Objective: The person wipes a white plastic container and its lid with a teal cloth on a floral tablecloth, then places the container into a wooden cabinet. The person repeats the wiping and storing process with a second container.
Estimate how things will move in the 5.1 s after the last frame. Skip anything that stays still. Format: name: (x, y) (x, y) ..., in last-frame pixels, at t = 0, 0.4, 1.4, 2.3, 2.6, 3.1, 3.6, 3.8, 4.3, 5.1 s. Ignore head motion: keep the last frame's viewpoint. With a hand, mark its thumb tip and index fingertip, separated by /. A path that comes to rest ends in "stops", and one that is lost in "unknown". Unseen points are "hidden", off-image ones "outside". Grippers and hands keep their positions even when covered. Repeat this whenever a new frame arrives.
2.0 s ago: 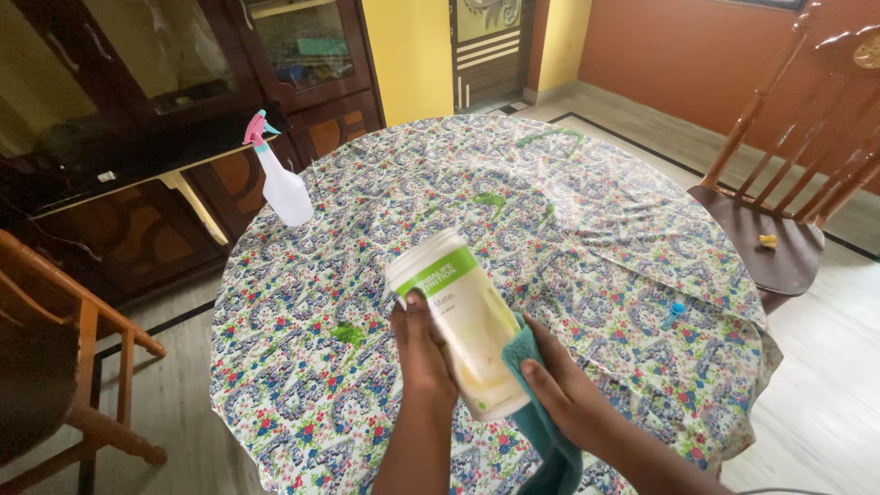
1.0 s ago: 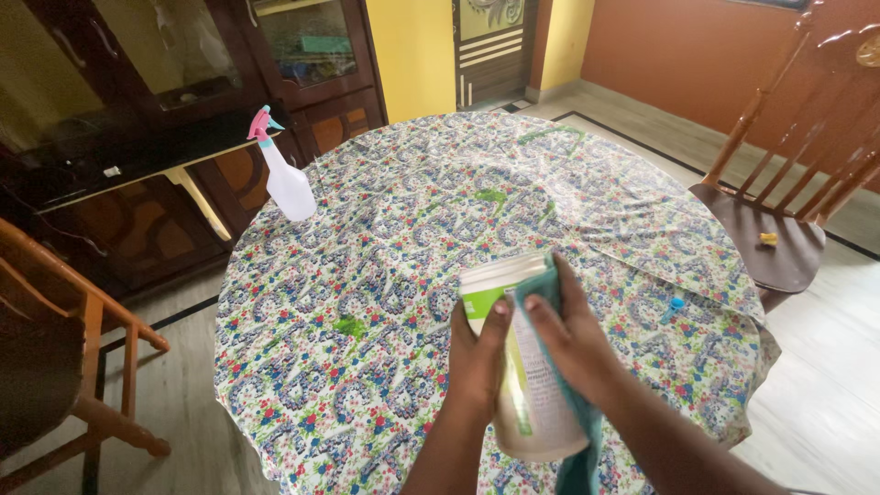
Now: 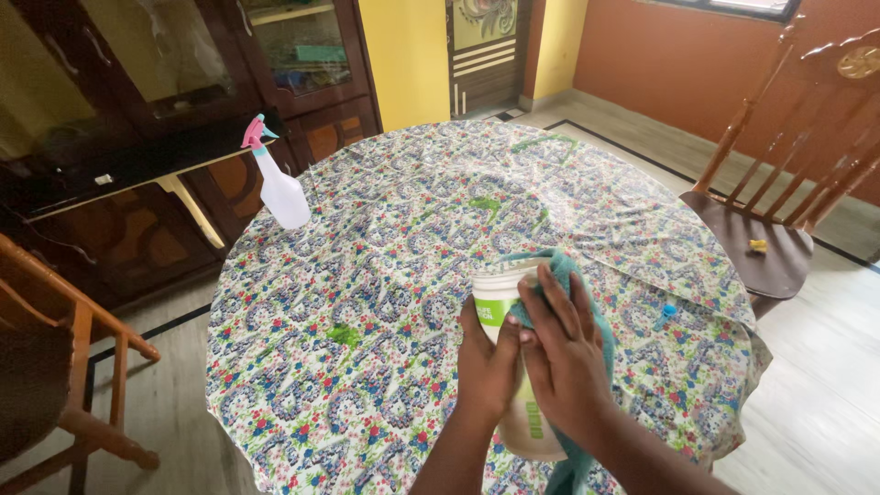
white plastic container with green label: (520, 371) (511, 355) (541, 374) (459, 322) (514, 342) (521, 335) (516, 335) (541, 345) (537, 350) (523, 335)
teal cloth: (580, 368) (554, 371) (591, 375) (524, 425) (578, 402) (565, 370) (550, 348) (601, 377) (575, 349) (568, 400)
left hand: (512, 314)/(485, 288) (478, 297)/(480, 282) (526, 319)/(521, 302) (405, 277)/(421, 266) (459, 281)/(479, 269) (481, 290)/(474, 279) (504, 293)/(492, 273) (502, 307)/(505, 285) (492, 304)/(512, 292) (458, 285)/(489, 273)
right hand: (529, 328)/(530, 282) (513, 334)/(549, 269) (582, 296)/(578, 260) (528, 378)/(522, 325) (561, 264)/(524, 282) (539, 287)/(542, 237) (541, 296)/(545, 247) (587, 263)/(568, 263) (563, 291)/(566, 245) (567, 315)/(550, 286)

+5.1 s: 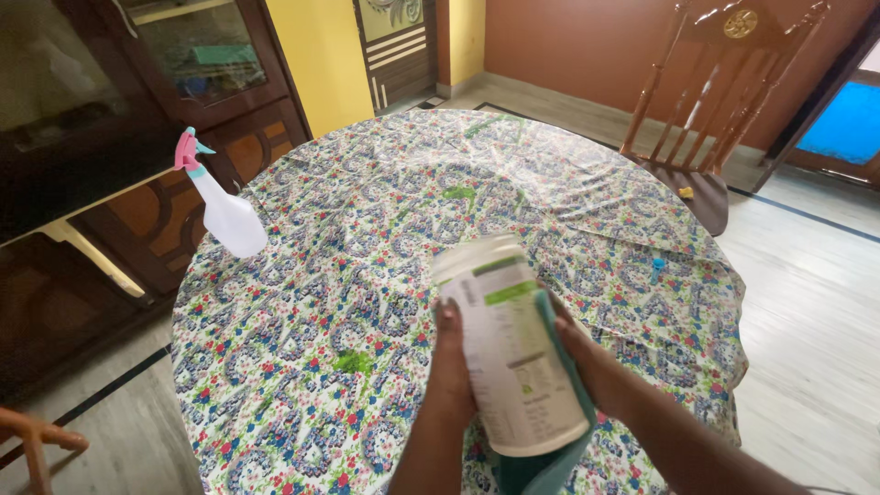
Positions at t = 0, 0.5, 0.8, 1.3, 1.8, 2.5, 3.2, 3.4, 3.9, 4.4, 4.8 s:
white plastic container with green label: (512, 346) (538, 376) (524, 361) (458, 310) (461, 310) (474, 320) (524, 371) (522, 371) (489, 337) (534, 354) (559, 330)
teal cloth: (567, 406) (588, 377) (573, 389) (523, 388) (520, 406) (538, 395) (570, 371) (586, 394) (547, 434) (584, 417) (578, 459)
left hand: (439, 305)/(465, 285) (500, 328)/(484, 294) (490, 313)/(483, 294) (408, 297)/(454, 271) (393, 307)/(439, 268) (422, 303)/(434, 281) (493, 326)/(485, 298) (466, 326)/(484, 300) (471, 317)/(441, 295) (519, 321)/(487, 291) (531, 346)/(486, 266)
right hand: (554, 320)/(529, 291) (570, 295)/(555, 243) (558, 276)/(559, 244) (519, 404)/(533, 351) (536, 368)/(560, 307) (554, 298)/(531, 282) (556, 295)/(548, 244) (565, 288)/(542, 257) (521, 333)/(525, 283) (567, 271)/(552, 245) (568, 323)/(532, 321)

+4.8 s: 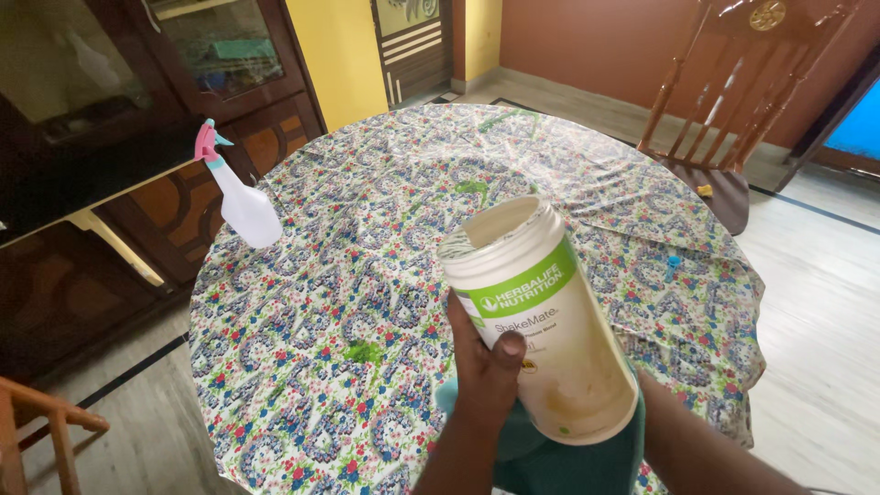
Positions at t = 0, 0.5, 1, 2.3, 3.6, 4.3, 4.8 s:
white plastic container with green label: (540, 325) (506, 288) (436, 291) (460, 377) stops
teal cloth: (571, 454) (563, 415) (540, 457) (578, 458) (642, 373) (602, 458) (576, 465)
round white lid: (572, 331) (572, 331) (572, 331) (572, 331) (568, 366) (546, 355) (539, 355)
left hand: (516, 341)/(473, 263) (522, 299)/(443, 250) (473, 317)/(411, 284) (538, 328)/(523, 312) (527, 344)/(540, 319) (529, 324)/(532, 297) (521, 328)/(522, 296)
right hand: (557, 318)/(522, 318) (586, 302)/(553, 302) (548, 382)/(543, 371) (585, 362)/(575, 348) (608, 425)/(579, 394) (565, 366)/(544, 323) (563, 368)/(551, 336)

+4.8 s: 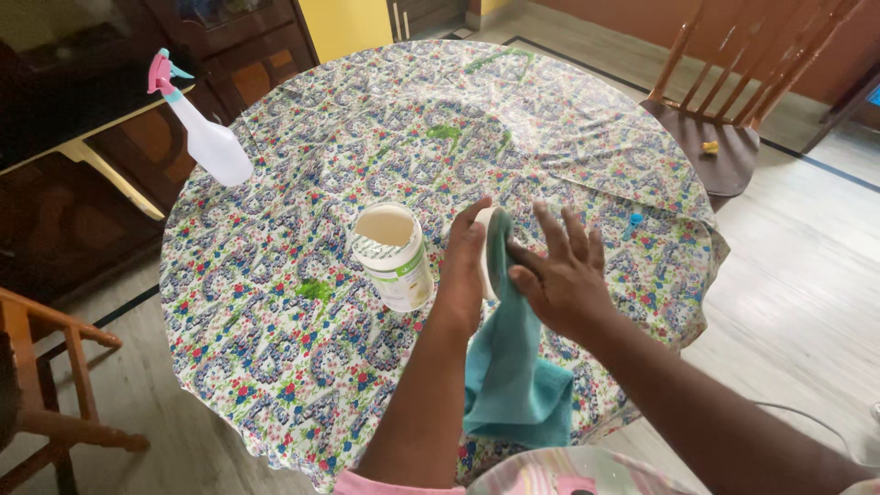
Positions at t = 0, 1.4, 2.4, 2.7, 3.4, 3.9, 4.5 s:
teal cloth: (512, 355) (549, 373) (566, 367) (567, 368) (567, 353) (552, 334) (539, 369)
round white lid: (488, 253) (509, 249) (548, 289) (560, 301) (570, 254) (529, 243) (531, 254)
left hand: (477, 228)/(487, 203) (474, 250)/(505, 235) (550, 280)/(562, 265) (553, 275)/(579, 286) (565, 281)/(569, 259) (542, 236)/(543, 224) (560, 276)/(537, 223)
right hand: (514, 271)/(511, 245) (531, 306)/(515, 261) (572, 268)/(547, 252) (577, 268)/(567, 254) (586, 222)/(555, 224) (556, 218)/(520, 213) (537, 224)/(512, 222)

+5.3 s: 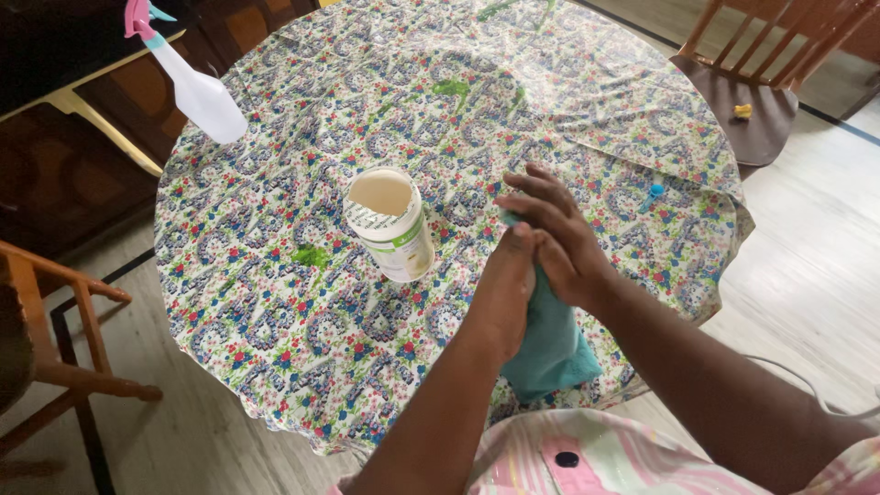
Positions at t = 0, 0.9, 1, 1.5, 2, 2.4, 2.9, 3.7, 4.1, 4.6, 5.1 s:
white plastic container with green label: (390, 226) (390, 226) (390, 226) (390, 226) (387, 203) (333, 159) (276, 201) (306, 203) (308, 203) (316, 200) (319, 204)
teal cloth: (547, 337) (534, 340) (542, 342) (554, 264) (432, 228) stops
round white lid: hidden (539, 207) (562, 228) (480, 257) (501, 220) (520, 225) (453, 231) (456, 239) (460, 235) (489, 209) (471, 219)
left hand: (512, 227)/(544, 217) (483, 195)/(506, 173) (492, 204)/(519, 187) (453, 244)/(459, 241) (470, 265)/(421, 235) (482, 232)/(421, 155) (441, 283)/(434, 200) (445, 290)/(442, 206) (450, 285)/(436, 204) (447, 282)/(432, 200) (458, 278)/(444, 193)
right hand: (536, 234)/(509, 203) (524, 255)/(506, 234) (539, 227)/(525, 198) (533, 244)/(540, 151) (485, 260)/(502, 175) (503, 247)/(538, 176) (450, 268)/(453, 184) (442, 271)/(458, 193) (449, 260)/(459, 190) (497, 256)/(461, 176) (490, 266)/(440, 193)

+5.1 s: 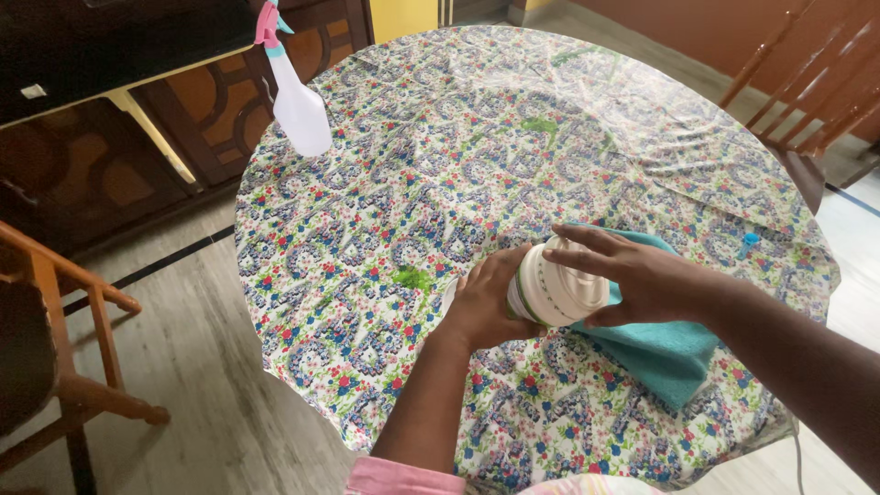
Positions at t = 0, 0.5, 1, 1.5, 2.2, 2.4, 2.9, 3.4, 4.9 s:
white plastic container with green label: (516, 290) (509, 288) (511, 289) (511, 287) (523, 284) (520, 281) (515, 284) (522, 290) (588, 372)
round white lid: (571, 276) (562, 282) (562, 282) (562, 280) (587, 264) (577, 268) (563, 277) (569, 286) (553, 263)
left hand: (542, 336)/(525, 244) (546, 335)/(529, 245) (543, 335)/(527, 246) (542, 334)/(528, 246) (538, 330)/(522, 242) (541, 329)/(524, 241) (546, 328)/(529, 239) (550, 341)/(544, 250) (540, 271)/(547, 247)
right hand: (591, 328)/(538, 248) (569, 331)/(534, 239) (576, 327)/(536, 243) (577, 329)/(528, 250) (604, 315)/(548, 239) (596, 322)/(537, 253) (560, 314)/(544, 232) (584, 302)/(573, 236) (602, 337)/(557, 281)

